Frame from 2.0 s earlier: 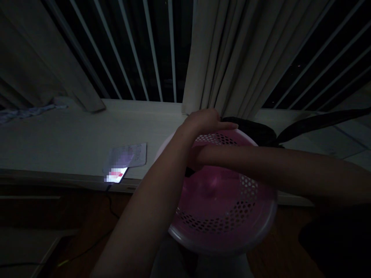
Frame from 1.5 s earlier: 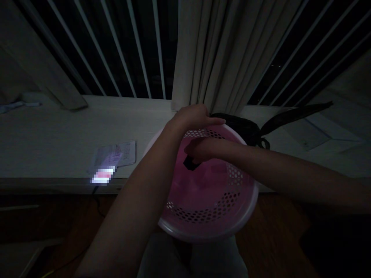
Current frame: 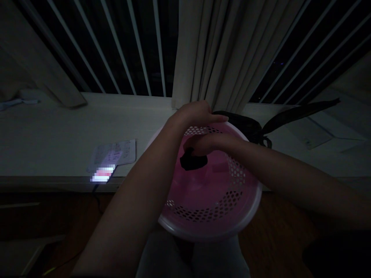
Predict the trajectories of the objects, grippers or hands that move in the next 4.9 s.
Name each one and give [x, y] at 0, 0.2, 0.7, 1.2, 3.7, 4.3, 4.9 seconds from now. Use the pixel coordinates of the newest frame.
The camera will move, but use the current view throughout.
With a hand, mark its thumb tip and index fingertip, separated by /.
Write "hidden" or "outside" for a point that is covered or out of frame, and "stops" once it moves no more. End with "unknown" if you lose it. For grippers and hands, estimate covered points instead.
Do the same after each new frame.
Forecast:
left hand: [228, 121]/[207, 126] [227, 119]/[207, 124] [225, 118]/[205, 125] [225, 119]/[207, 124] [226, 96]/[215, 112] [225, 97]/[214, 113] [241, 98]/[223, 117]

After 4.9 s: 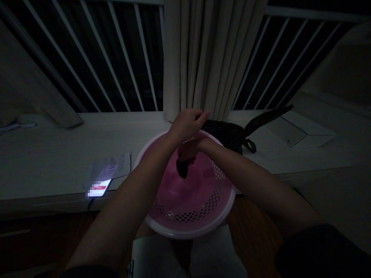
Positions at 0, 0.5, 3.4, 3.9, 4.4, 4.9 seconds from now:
pink perforated plastic basket: [185, 183] [183, 176] [187, 184] [185, 182] [185, 170] [183, 166]
small black cloth: [183, 168] [184, 160] [185, 178] [179, 168] [188, 166] [195, 176]
left hand: [210, 112]/[200, 126] [188, 174]/[175, 171] [187, 174]/[188, 170] [180, 167]/[181, 164] [194, 168]/[192, 166] [195, 177]/[190, 178]
right hand: [180, 162]/[186, 164] [181, 157]/[184, 160] [182, 130]/[188, 135] [178, 129]/[187, 138] [185, 123]/[191, 132] [184, 122]/[190, 131]

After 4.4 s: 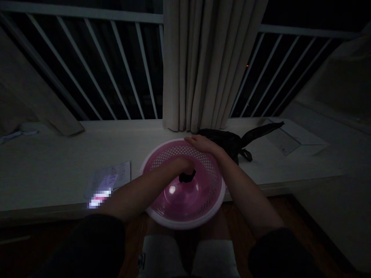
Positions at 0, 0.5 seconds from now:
small black cloth: [187, 177] [193, 187]
left hand: [192, 179]/[191, 177] [194, 188]/[189, 188]

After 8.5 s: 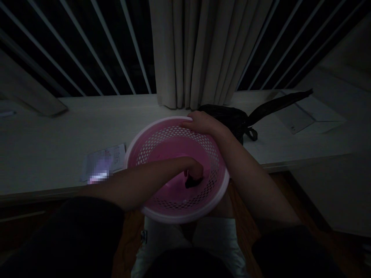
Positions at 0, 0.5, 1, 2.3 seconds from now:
right hand: [180, 125]/[187, 123] [179, 125]/[187, 123] [179, 125]/[187, 123] [177, 114]/[187, 130]

